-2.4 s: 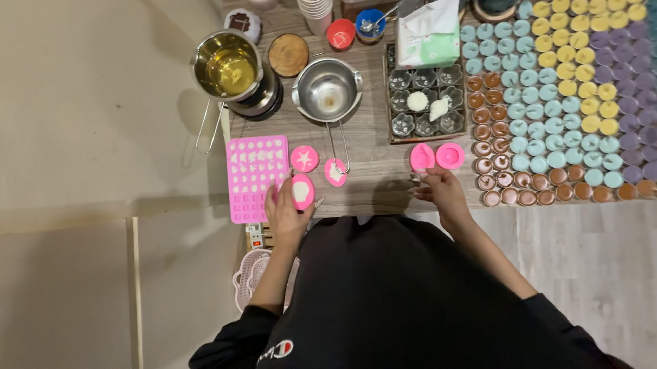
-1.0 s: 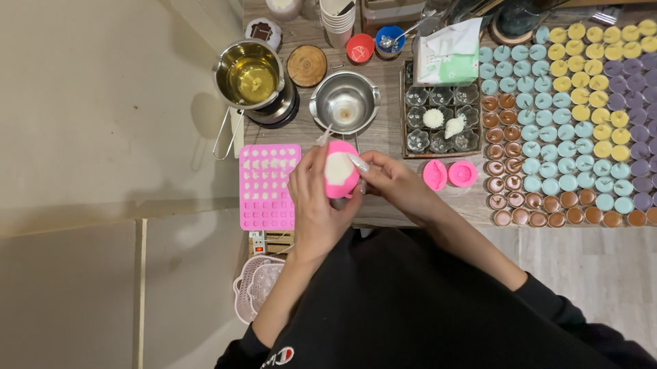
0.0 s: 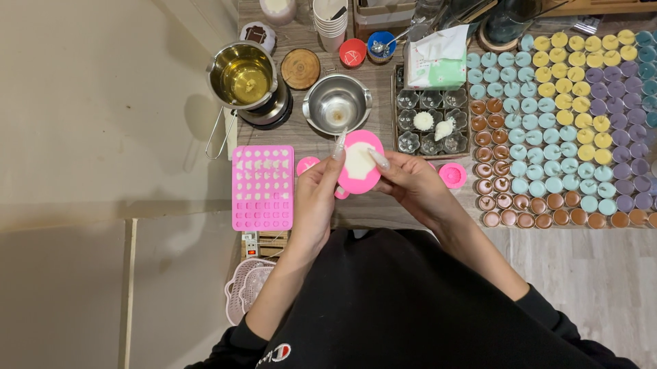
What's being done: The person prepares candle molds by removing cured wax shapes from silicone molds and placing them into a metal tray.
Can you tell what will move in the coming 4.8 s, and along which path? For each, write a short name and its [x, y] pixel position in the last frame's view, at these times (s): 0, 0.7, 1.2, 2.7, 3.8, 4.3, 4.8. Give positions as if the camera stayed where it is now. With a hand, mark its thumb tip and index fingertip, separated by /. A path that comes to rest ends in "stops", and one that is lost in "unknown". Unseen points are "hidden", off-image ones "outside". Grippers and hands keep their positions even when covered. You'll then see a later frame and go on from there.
pink oval scallop-shell mold: [360, 162] [379, 197] [371, 193] hidden [359, 205] stops
large pink oval conch mold: hidden [308, 198] [311, 200] [370, 174] [375, 170] [382, 151] [379, 156]
white wax conch shell: hidden [308, 198] [311, 200] [369, 173] [378, 168] [383, 151] [380, 155]
white wax scallop shell: [358, 160] [380, 196] [371, 192] hidden hidden hidden hidden
left hand: [338, 156]/[357, 160] [321, 212]/[291, 190] [323, 211]/[295, 191] [356, 157]/[349, 146] [347, 151]/[368, 139] [348, 151]/[370, 164] [350, 147]/[369, 154]
right hand: [384, 160]/[360, 156] [393, 193]/[391, 198] [379, 192]/[385, 186] [385, 167]/[366, 163] [402, 156]/[380, 156] [376, 179]/[370, 161] [368, 187]/[361, 169]

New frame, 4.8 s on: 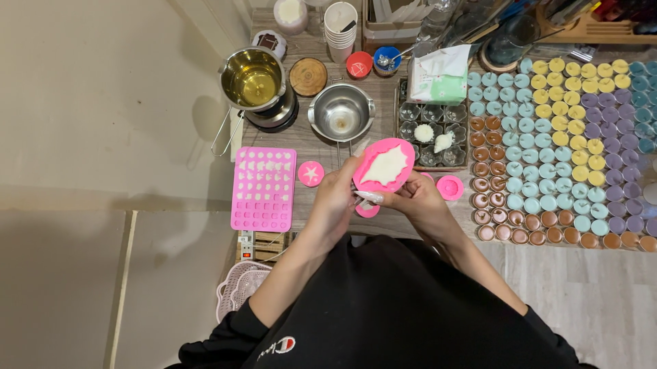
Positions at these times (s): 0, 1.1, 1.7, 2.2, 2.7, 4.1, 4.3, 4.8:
large pink oval conch mold: [385, 167] [385, 173] [381, 169] [373, 174] [367, 175] [365, 178] [365, 179] [363, 183]
white wax conch shell: [386, 166] [386, 172] [384, 169] [384, 177] [381, 175] [430, 170] [421, 164] [414, 151]
left hand: [357, 157]/[375, 165] [351, 160]/[375, 160] [356, 157]/[379, 158] [368, 169]/[389, 157] [364, 162]/[387, 164] [339, 161]/[369, 154] [340, 163]/[368, 155] [339, 167]/[367, 157]
right hand: [374, 195]/[367, 178] [423, 152]/[401, 163] [414, 151]/[392, 162] [405, 155]/[379, 157] [370, 201]/[384, 151] [444, 167]/[444, 165] [436, 166]/[435, 164] [428, 155]/[427, 150]

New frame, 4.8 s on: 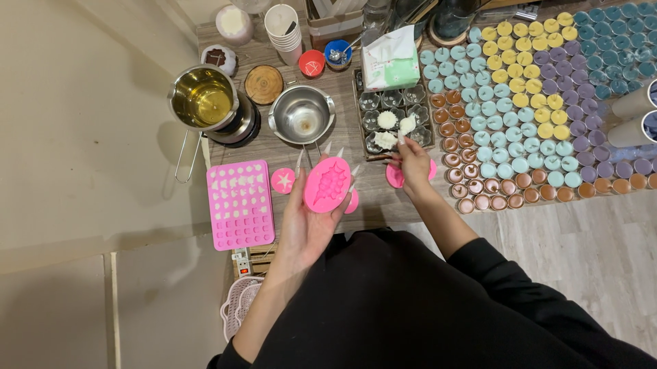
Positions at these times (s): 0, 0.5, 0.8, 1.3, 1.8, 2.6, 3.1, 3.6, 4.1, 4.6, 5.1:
pink oval scallop-shell mold: [352, 202] [352, 202] [352, 202] [352, 202] [352, 202] [381, 192] [352, 150] [331, 154] [327, 156] [326, 171] [335, 178]
large pink oval conch mold: [327, 184] [360, 182] [400, 190] [436, 199] [444, 197] [424, 209] stops
white wax scallop shell: [349, 201] [349, 201] [349, 201] [349, 201] [349, 201] [380, 191] [352, 147] [329, 152] [328, 156] [324, 170] [335, 177]
left hand: [299, 173]/[328, 158] [325, 170]/[335, 158] [367, 182]/[364, 177] [367, 222]/[355, 181] [365, 221]/[343, 184] [390, 214]/[373, 169] [329, 166]/[327, 152] [300, 154]/[315, 149] [293, 157]/[314, 155] [293, 158]/[313, 163] [296, 164]/[319, 169]
right hand: [400, 141]/[398, 137] [395, 182]/[381, 188] [404, 197]/[393, 199] [430, 200]/[428, 211] [431, 200]/[446, 203] [398, 189]/[386, 188] [372, 152]/[359, 151] [346, 158]/[337, 151] [346, 157]/[335, 159] [338, 172]/[324, 167] [346, 183]/[335, 178]

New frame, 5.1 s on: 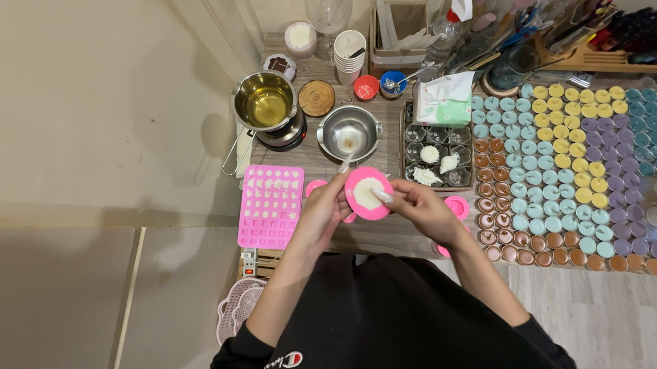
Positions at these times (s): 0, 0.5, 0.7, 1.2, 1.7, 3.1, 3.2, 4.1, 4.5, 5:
pink oval scallop-shell mold: [369, 194] [370, 205] [371, 207] [382, 206] [389, 201] [380, 202] [379, 203] [391, 207] [389, 207] [387, 212]
white wax scallop shell: [369, 193] [368, 204] [367, 206] [384, 206] [389, 203] [432, 169] [448, 169] [448, 177] stops
left hand: [341, 173]/[359, 182] [355, 174]/[378, 181] [355, 174]/[379, 181] [370, 177]/[387, 170] [372, 182]/[387, 166] [358, 183]/[381, 185] [360, 182]/[380, 186] [374, 183]/[397, 185] [377, 183]/[399, 182] [384, 193]/[394, 193]
right hand: [385, 199]/[372, 193] [385, 216]/[373, 206] [389, 218]/[376, 208] [408, 201]/[383, 184] [409, 188]/[383, 182] [457, 174]/[436, 172] [472, 173]/[456, 170] [465, 179]/[462, 181] [470, 182]/[485, 185] [429, 212]/[409, 223]

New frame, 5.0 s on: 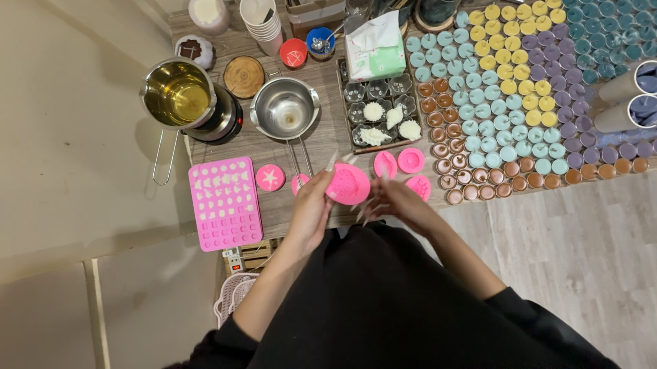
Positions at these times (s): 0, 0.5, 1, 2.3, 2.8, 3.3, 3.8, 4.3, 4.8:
pink oval scallop-shell mold: [347, 184] [371, 200] [372, 195] stops
small pink oval mold with wax shell: [299, 184] [299, 184] [299, 184] [197, 214] [231, 217] [215, 223] stops
round pink starfish mold: [270, 177] [270, 177] [270, 177] [270, 177] [260, 176] [229, 175] [270, 185] [260, 184] [267, 191]
white wax starfish: [270, 177] [270, 177] [270, 177] [270, 177] [260, 176] [226, 176] [269, 185] [259, 185] [265, 191]
left hand: [329, 171]/[341, 168] [328, 192]/[331, 185] [290, 236]/[281, 226] [235, 212]/[249, 202] [251, 200]/[232, 163] [216, 192]/[188, 163] [218, 202]/[211, 163] [196, 180]/[216, 182] [196, 188]/[222, 194]
right hand: [384, 177]/[368, 192] [377, 211]/[367, 213] [376, 211]/[379, 226] [250, 227]/[258, 188] [281, 224]/[290, 197] [281, 222]/[296, 201] [259, 187]/[246, 187] [242, 191]/[229, 185] [249, 197]/[240, 190]

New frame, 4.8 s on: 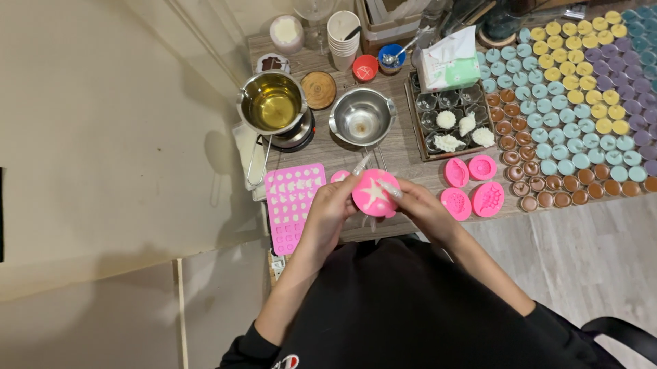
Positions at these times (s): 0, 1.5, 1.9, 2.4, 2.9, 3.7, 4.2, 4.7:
round pink starfish mold: [376, 193] [367, 180] [374, 191] [378, 197] [379, 211] [389, 185] [387, 174] [395, 179]
white wax starfish: [375, 193] [366, 180] [372, 188] [377, 196] [379, 210] [386, 182] [385, 174] [384, 175]
left hand: [354, 177]/[373, 185] [346, 171]/[354, 186] [355, 172]/[368, 192] [358, 178]/[367, 199] [365, 183]/[375, 205] [362, 176]/[356, 162] [390, 194]/[372, 158] [391, 193]/[383, 167]
right hand: [395, 190]/[375, 185] [391, 180]/[379, 175] [385, 210]/[369, 202] [405, 184]/[376, 187] [395, 185]/[375, 195] [411, 175]/[384, 176] [411, 173]/[388, 166] [418, 175]/[395, 165]

